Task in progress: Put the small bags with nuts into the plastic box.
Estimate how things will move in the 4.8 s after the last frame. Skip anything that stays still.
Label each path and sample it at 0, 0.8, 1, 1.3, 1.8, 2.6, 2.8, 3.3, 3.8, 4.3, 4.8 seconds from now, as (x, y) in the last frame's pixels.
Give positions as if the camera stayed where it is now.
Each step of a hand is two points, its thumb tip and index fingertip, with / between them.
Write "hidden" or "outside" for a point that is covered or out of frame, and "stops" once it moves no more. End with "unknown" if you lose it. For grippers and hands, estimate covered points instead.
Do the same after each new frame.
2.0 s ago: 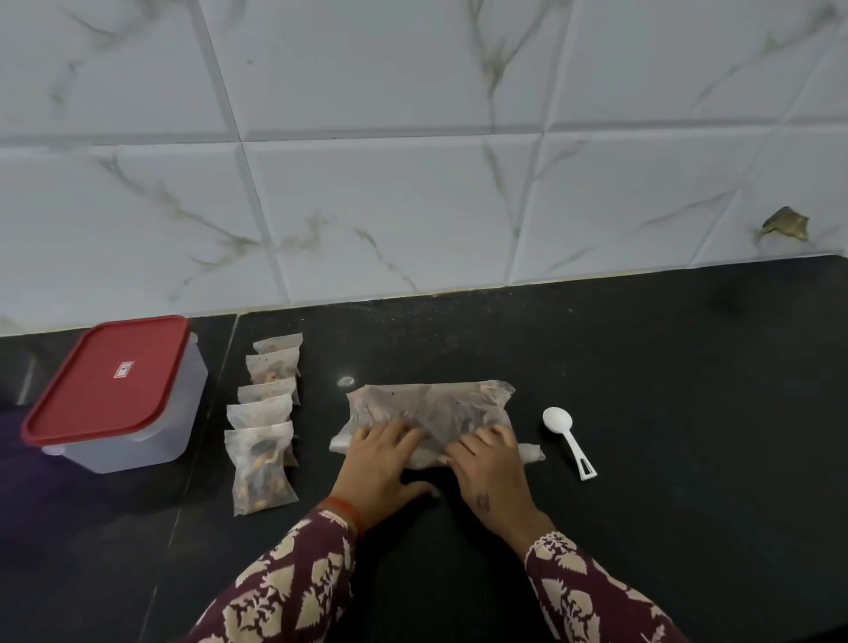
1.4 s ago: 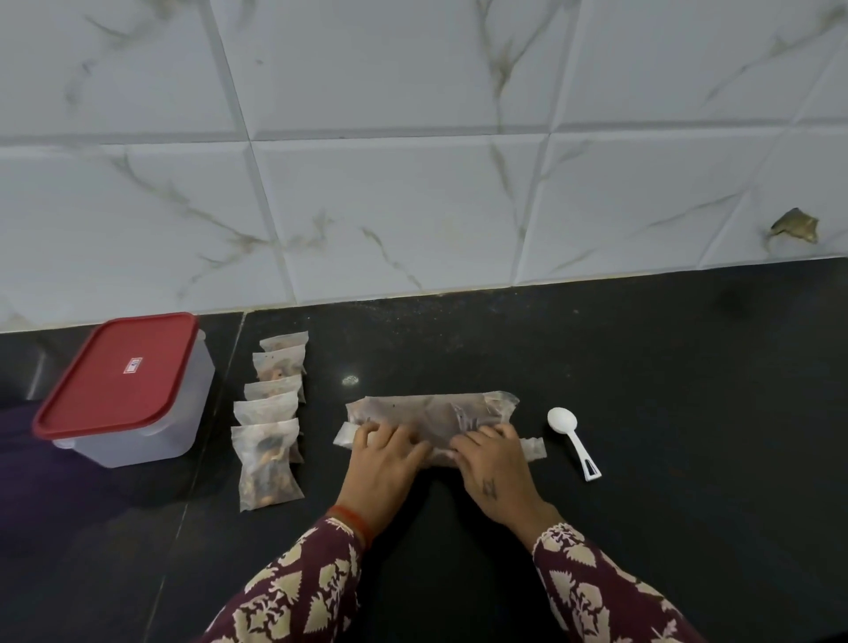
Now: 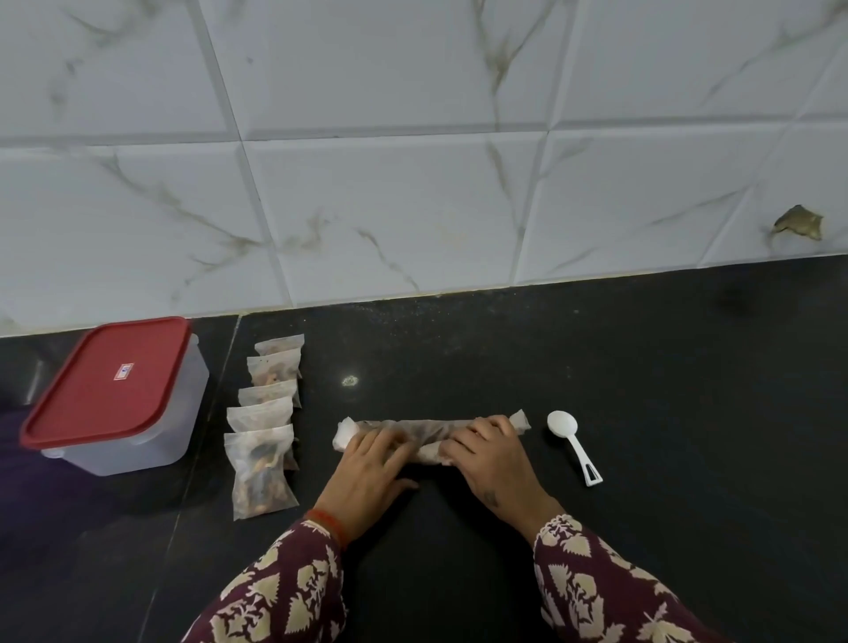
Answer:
large plastic bag of nuts: (429, 437) (426, 423) (429, 427) (432, 431) (485, 428) (526, 433) (521, 437) (509, 436) stops
left hand: (411, 473)/(414, 447) (404, 406)/(393, 408) (399, 418)/(394, 405) (410, 453)/(401, 423) (459, 393)/(459, 382) (521, 404)/(506, 367) (523, 422)/(502, 374) (465, 416)/(437, 360) (119, 437)/outside (167, 439)/(34, 441) (168, 434)/(64, 440)
right hand: (447, 455)/(444, 452) (448, 404)/(453, 401) (459, 411)/(459, 411) (457, 457)/(458, 417) (522, 451)/(521, 434) (522, 477)/(529, 447) (514, 479)/(528, 447) (477, 446)/(480, 413) (144, 408)/(161, 364) (125, 448)/(123, 385) (124, 438)/(118, 389)

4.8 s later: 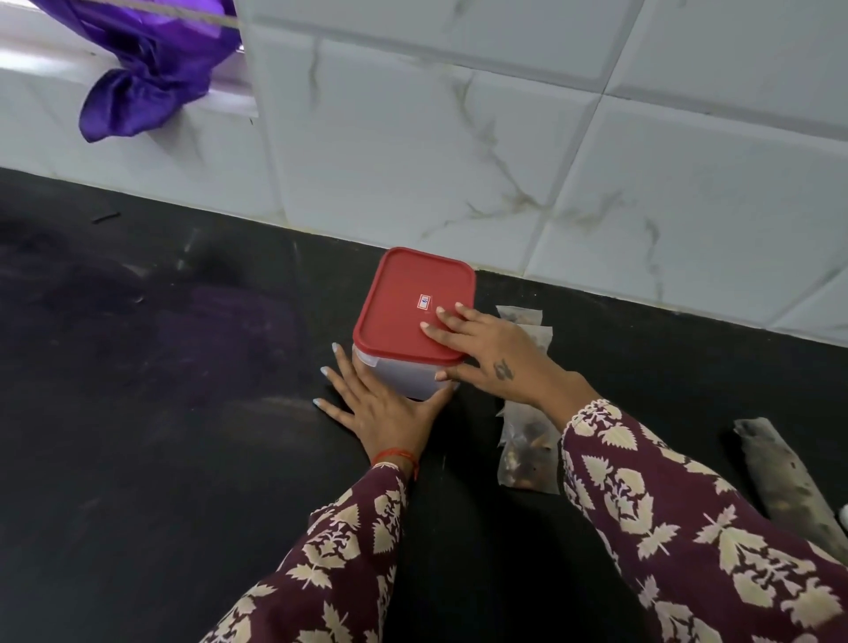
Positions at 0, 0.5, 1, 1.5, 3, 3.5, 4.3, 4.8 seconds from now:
large plastic bag of nuts: (792, 493) (792, 493) (792, 493) (792, 493) (792, 493) (829, 547) (766, 498) (532, 359)
red plastic lid: (416, 306) (443, 229) (389, 331) (361, 483) (384, 468) stops
left hand: (461, 380)/(354, 347) (460, 383)/(353, 347) (289, 374)/(233, 356) (302, 459)/(274, 402) (650, 471)/(635, 423) (828, 456)/(763, 453) (729, 379)/(741, 435) (476, 212)/(516, 284)
right hand: (435, 372)/(423, 320) (475, 241)/(463, 223) (448, 379)/(422, 326) (415, 544)/(380, 499) (721, 476)/(723, 431) (838, 543)/(842, 535) (741, 498)/(729, 450) (512, 349)/(512, 310)

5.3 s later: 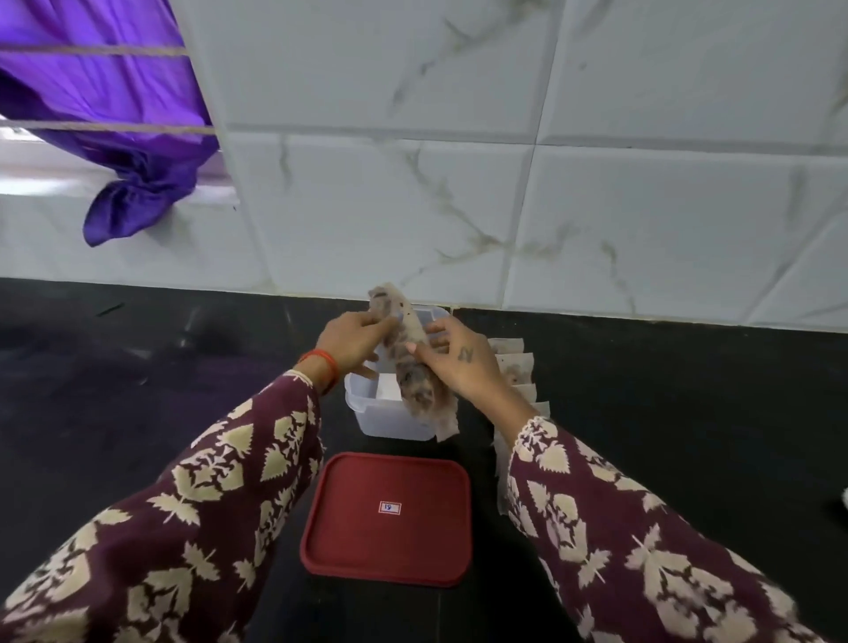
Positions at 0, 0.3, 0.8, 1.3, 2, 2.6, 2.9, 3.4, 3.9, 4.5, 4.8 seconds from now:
large plastic bag of nuts: (413, 361) (407, 352) (407, 349) (414, 356) (429, 371) stops
pair of small nut bags: (533, 408) (533, 408) (533, 408) (533, 408) (534, 469) (541, 445) (544, 457) (458, 332) (418, 336) (420, 334) (419, 343)
left hand: (399, 314)/(395, 329) (403, 334)/(391, 298) (397, 346)/(396, 321) (404, 356)/(400, 326) (503, 436)/(495, 411) (499, 417)/(494, 410) (504, 430)/(499, 406) (425, 293)/(425, 279) (396, 316)/(396, 312) (416, 357)/(411, 313) (420, 362)/(414, 323)
right hand: (408, 343)/(425, 331) (424, 406)/(417, 379) (394, 384)/(407, 398) (369, 388)/(399, 410) (543, 440)/(543, 418) (537, 420)/(536, 389) (544, 432)/(541, 423) (471, 303)/(471, 293) (431, 311)/(428, 305) (423, 339)/(420, 317) (428, 350)/(422, 329)

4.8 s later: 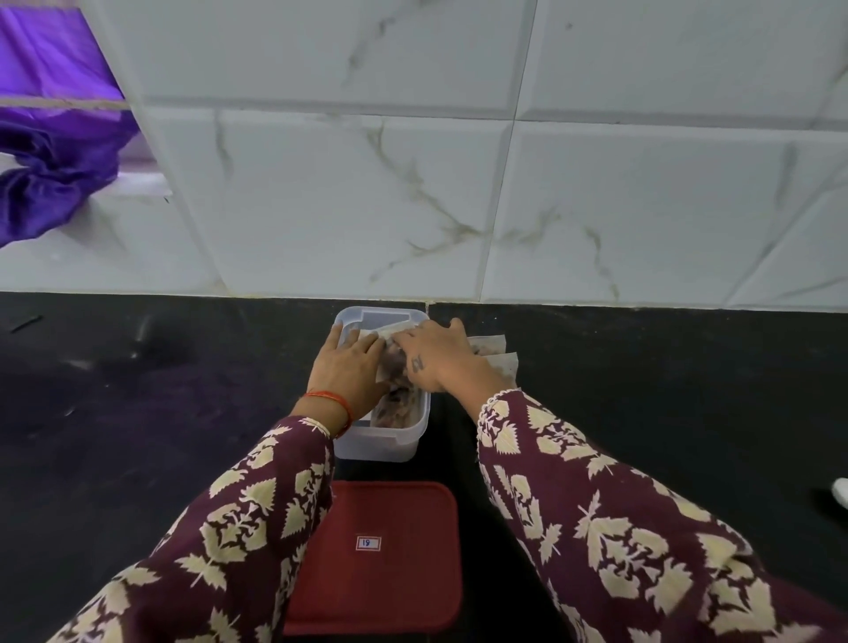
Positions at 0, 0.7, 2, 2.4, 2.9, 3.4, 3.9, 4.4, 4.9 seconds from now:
pair of small nut bags: (502, 365) (505, 399) (509, 384) (402, 348) (388, 377) (390, 385) (409, 375) (392, 387) (392, 387)
left hand: (395, 372)/(386, 327) (491, 388)/(499, 347) (498, 374)/(483, 361) (387, 331)/(367, 302) (388, 375)/(368, 344) (387, 390)/(377, 349) (419, 362)/(419, 325) (495, 377)/(470, 343) (501, 366)/(485, 329)
right hand: (404, 358)/(396, 333) (520, 375)/(522, 354) (525, 372)/(525, 363) (418, 332)/(430, 324) (399, 369)/(401, 339) (397, 397)/(399, 352) (431, 357)/(430, 319) (493, 362)/(501, 347) (508, 366)/(516, 333)

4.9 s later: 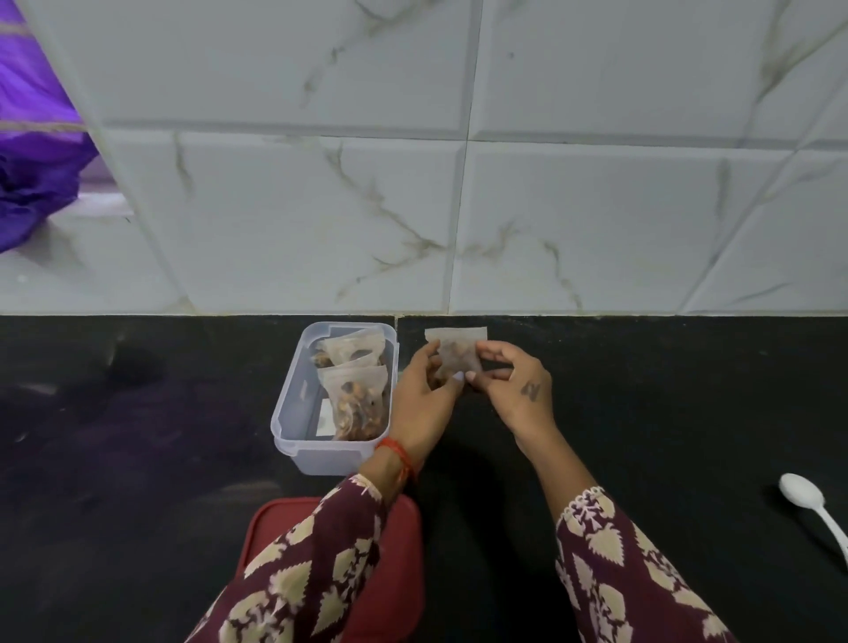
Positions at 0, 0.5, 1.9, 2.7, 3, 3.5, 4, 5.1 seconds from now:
red plastic lid: (378, 573) (378, 573) (378, 573) (326, 514) (345, 410) (345, 405) (340, 386) (347, 376)
small nut bag: (456, 354) (347, 408) (332, 425) (332, 425) hidden hidden hidden hidden
left hand: (459, 375)/(444, 339) (337, 403)/(337, 372) (300, 451)/(267, 416) (286, 502)/(248, 430) (317, 368)/(292, 337) (242, 346)/(208, 340) (290, 337)/(256, 345) (323, 333)/(295, 312)
right hand: (468, 375)/(475, 342) (366, 408)/(368, 378) (411, 458)/(430, 419) (385, 480)/(431, 425) (412, 398)/(439, 364) (405, 365)/(426, 343) (381, 380)/(389, 365) (384, 377)/(401, 357)

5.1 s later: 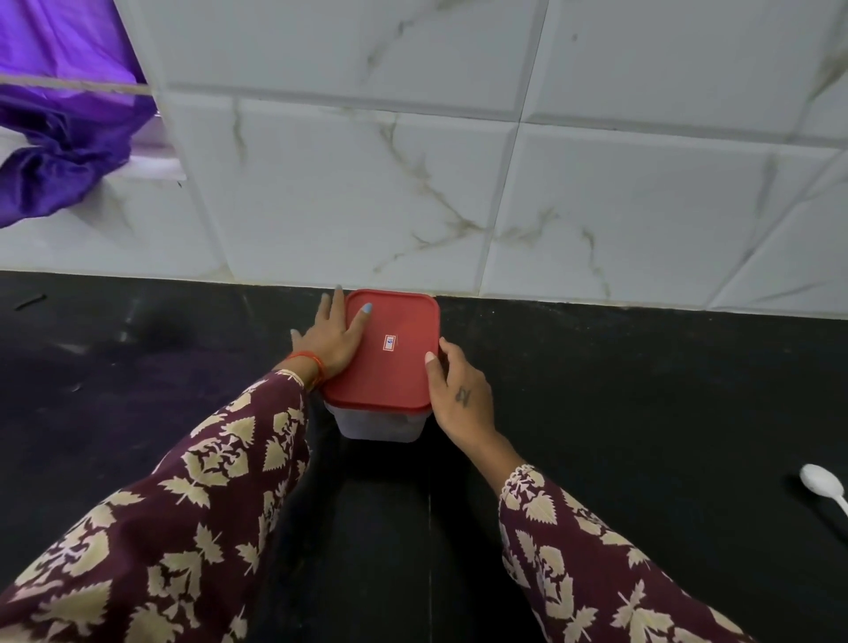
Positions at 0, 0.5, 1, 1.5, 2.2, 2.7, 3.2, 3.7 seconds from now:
red plastic lid: (386, 349) (386, 354) (385, 351) (391, 348) (367, 347) stops
white measuring spoon: (828, 488) (828, 488) (828, 488) (828, 488) (828, 488) (828, 503) (679, 430) (507, 374)
left hand: (368, 305)/(338, 284) (382, 307)/(367, 281) (374, 346)/(351, 308) (400, 341)/(376, 314) (805, 476)/(764, 430) outside (688, 396)/(708, 429) (506, 332)/(519, 370)
right hand: (429, 348)/(443, 332) (401, 310)/(422, 289) (397, 344)/(433, 313) (424, 349)/(443, 311) outside (836, 512)/(822, 495) (682, 451)/(675, 428) (513, 394)/(507, 370)

